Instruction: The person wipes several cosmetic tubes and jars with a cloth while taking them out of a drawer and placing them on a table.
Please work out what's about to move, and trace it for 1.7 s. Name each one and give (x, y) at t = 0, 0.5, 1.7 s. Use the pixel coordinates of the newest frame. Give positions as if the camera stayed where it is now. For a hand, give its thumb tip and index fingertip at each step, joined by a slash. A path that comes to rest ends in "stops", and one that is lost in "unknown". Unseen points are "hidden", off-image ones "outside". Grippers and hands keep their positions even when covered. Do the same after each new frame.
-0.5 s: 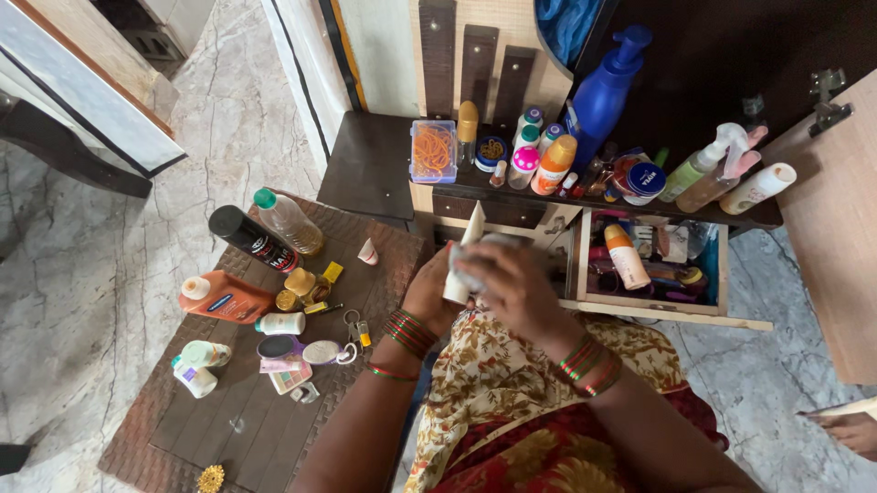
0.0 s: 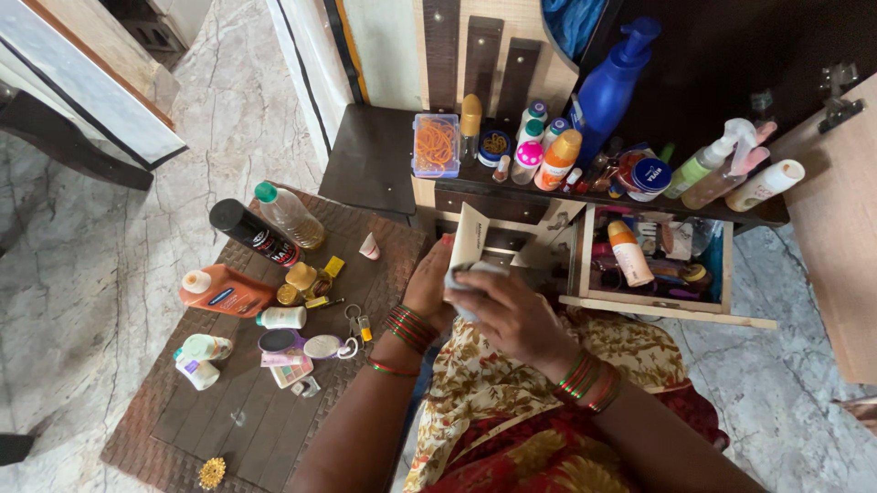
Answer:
cream-colored cosmetic tube: (467, 248) (486, 255) (477, 254)
grey wiping cloth: (473, 286) (523, 221) (469, 269)
left hand: (446, 239)/(470, 239) (459, 245)/(485, 260) (439, 239)/(477, 252)
right hand: (466, 314)/(449, 293) (529, 234)/(520, 206) (481, 280)/(458, 261)

